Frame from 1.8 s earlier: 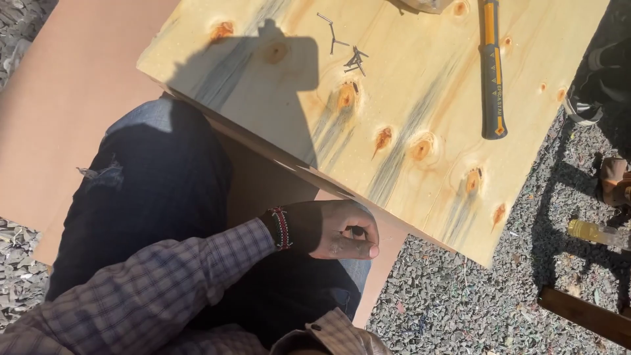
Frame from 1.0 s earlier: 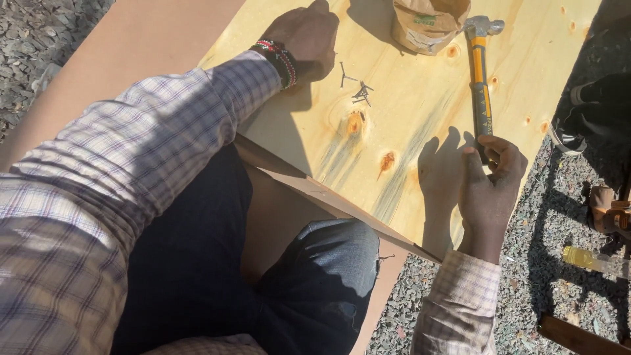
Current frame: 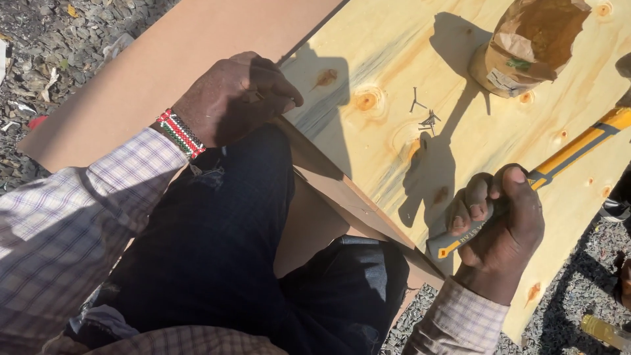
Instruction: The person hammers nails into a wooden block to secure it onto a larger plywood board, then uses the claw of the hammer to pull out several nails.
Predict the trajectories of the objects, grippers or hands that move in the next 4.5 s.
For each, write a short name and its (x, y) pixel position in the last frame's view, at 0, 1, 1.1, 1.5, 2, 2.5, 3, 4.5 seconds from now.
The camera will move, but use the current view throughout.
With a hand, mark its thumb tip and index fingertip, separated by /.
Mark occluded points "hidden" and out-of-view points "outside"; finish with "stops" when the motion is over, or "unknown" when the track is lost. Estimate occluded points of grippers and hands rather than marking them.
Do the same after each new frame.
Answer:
claw hammer with yellow and black handle: (562, 163) (343, 84) (343, 82) (349, 81) (348, 84) (345, 82) (350, 80) (347, 93)
left hand: (291, 101)/(299, 105) (277, 74)/(285, 72) (280, 89)/(286, 81) (282, 92)/(287, 86) (282, 103)/(289, 99) (281, 103)/(288, 100) (276, 100)/(284, 96) (288, 113)/(288, 112)
right hand: (514, 174)/(496, 201) (311, 121)/(309, 152) (309, 121)/(309, 148) (314, 114)/(310, 145) (314, 119)/(310, 146) (318, 124)/(311, 142) (323, 120)/(314, 135) (320, 124)/(315, 165)

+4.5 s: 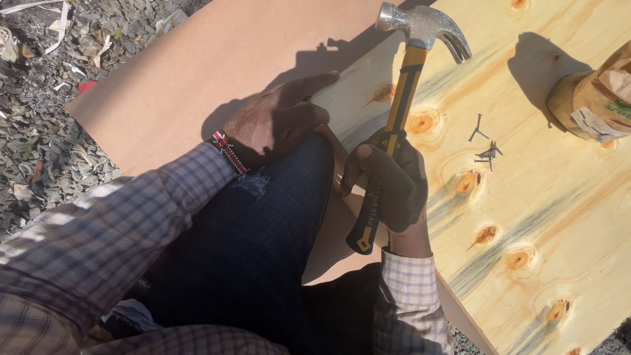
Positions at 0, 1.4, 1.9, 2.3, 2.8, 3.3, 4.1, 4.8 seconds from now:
claw hammer with yellow and black handle: (397, 118) (396, 117) (392, 114) (393, 115) (397, 120) (396, 120) (394, 125) (430, 130)
left hand: (323, 120)/(324, 119) (326, 86)/(335, 88) (335, 110)/(345, 114) (332, 98)/(339, 109) (333, 105)/(343, 104) (330, 125)/(338, 131) (334, 123)/(338, 127) (341, 126)/(345, 129)
right hand: (359, 145)/(345, 186) (357, 144)/(347, 174) (355, 141)/(343, 175) (355, 147)/(344, 173) (357, 156)/(346, 163) (357, 154)/(348, 166) (357, 161)/(347, 174) (380, 174)/(369, 189)

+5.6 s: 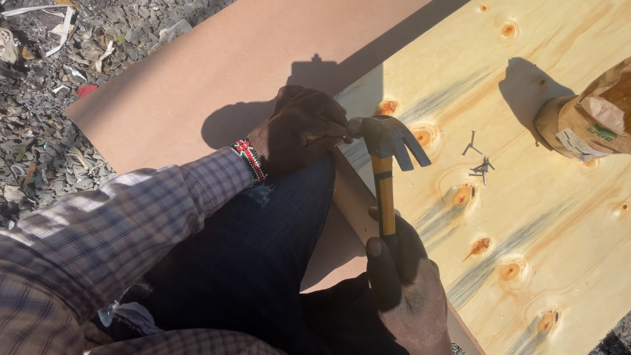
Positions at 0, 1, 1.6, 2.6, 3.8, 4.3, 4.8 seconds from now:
claw hammer with yellow and black handle: (385, 197) (437, 164) (426, 168) (422, 172) (411, 173) (409, 171) (363, 191)
left hand: (348, 140)/(348, 141) (366, 151)/(345, 133) (362, 144)/(345, 86) (360, 144)/(342, 87) (359, 149)/(341, 77) (369, 156)/(339, 81) (365, 164)/(339, 86)
right hand: (376, 240)/(376, 211) (421, 183)/(408, 176) (413, 187)/(399, 172) (410, 191)/(396, 172) (398, 187)/(385, 173) (394, 188)/(384, 178) (358, 223)/(358, 205)

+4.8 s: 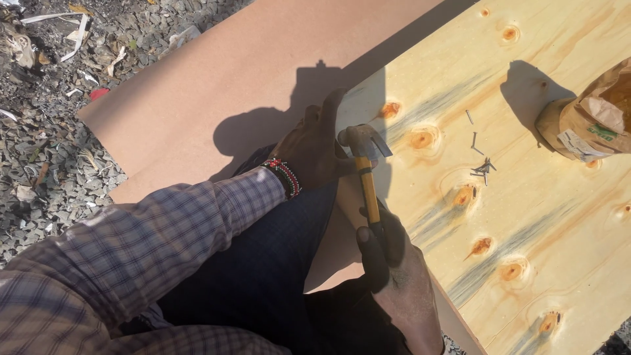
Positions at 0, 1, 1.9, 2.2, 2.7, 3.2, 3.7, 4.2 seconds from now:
claw hammer with yellow and black handle: (371, 197) (411, 208) (435, 200) (515, 220) (520, 218) (519, 223) (509, 218) (500, 221)
small steel nail: (469, 116) (469, 116) (469, 116) (469, 116) (453, 153) (436, 189) (420, 224) (418, 221)
left hand: (372, 171)/(347, 95) (374, 167)/(346, 95) (377, 168)/(350, 93) (374, 152)/(373, 110) (458, 98)/(465, 104) (408, 150)/(420, 138) (415, 219)/(415, 215) (408, 216)/(413, 213)
right hand: (365, 229)/(365, 211) (381, 237)/(385, 235) (423, 211)/(415, 226) (477, 229)/(475, 230) (477, 225)/(478, 224) (476, 230)/(476, 229) (469, 233)/(464, 223) (462, 235)/(458, 227)

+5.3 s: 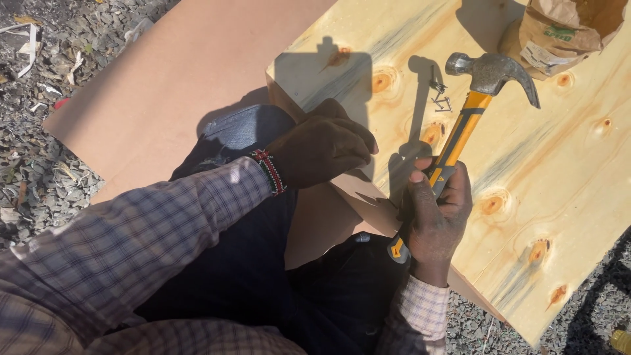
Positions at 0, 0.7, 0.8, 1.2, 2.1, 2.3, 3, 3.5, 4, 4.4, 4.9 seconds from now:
claw hammer with yellow and black handle: (453, 150) (456, 147) (456, 146) (455, 147) (412, 234) (414, 235) (420, 238) (494, 197) (501, 176) stops
left hand: (363, 160)/(368, 163) (370, 159)/(373, 163) (371, 157)/(374, 162) (372, 157)/(375, 160) (379, 172)/(371, 177) (382, 172)/(371, 177) (380, 169)/(368, 179) (374, 173)/(372, 174) (366, 181)/(375, 170) (371, 184)/(377, 171) (372, 181)/(374, 174)
right hand: (423, 171)/(424, 164) (424, 167)/(423, 162) (423, 168)/(422, 163) (423, 168)/(422, 161) (403, 268)/(422, 222) (402, 272)/(425, 225) (400, 276)/(431, 233) (469, 221)/(503, 190) (553, 211)/(559, 202) (602, 240)/(600, 267) (600, 243)/(587, 265)

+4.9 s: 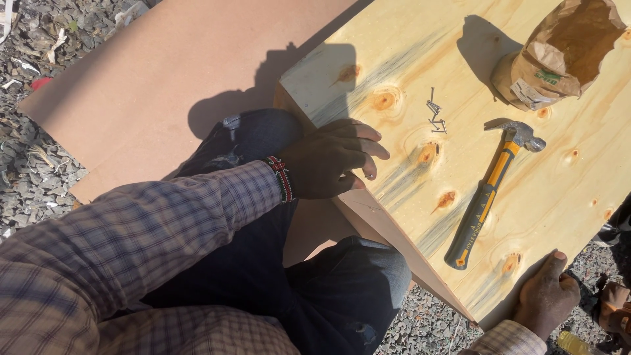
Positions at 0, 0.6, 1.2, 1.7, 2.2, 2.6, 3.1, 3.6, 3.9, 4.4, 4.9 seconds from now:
claw hammer with yellow and black handle: (488, 189) (488, 189) (488, 189) (488, 189) (488, 189) (488, 189) (488, 189) (488, 189) (490, 193) (544, 217) (413, 247)
left hand: (364, 185)/(366, 178) (364, 188)/(369, 179) (363, 189)/(367, 180) (360, 186)/(367, 180) (358, 192)/(365, 185) (360, 190)/(363, 186) (361, 191)/(365, 186) (366, 191)/(366, 186) (366, 187)/(363, 187) (365, 191)/(382, 172) (368, 190)/(386, 167)
right hand: (562, 253)/(549, 273) (564, 256)/(548, 289) (565, 254)/(549, 291) (566, 256)/(548, 289) (566, 260)/(549, 293) (564, 259)/(545, 289) (564, 258)/(543, 283) (554, 259)/(579, 271) (482, 220)/(498, 228) (516, 267)/(507, 248) (399, 272)/(410, 267)

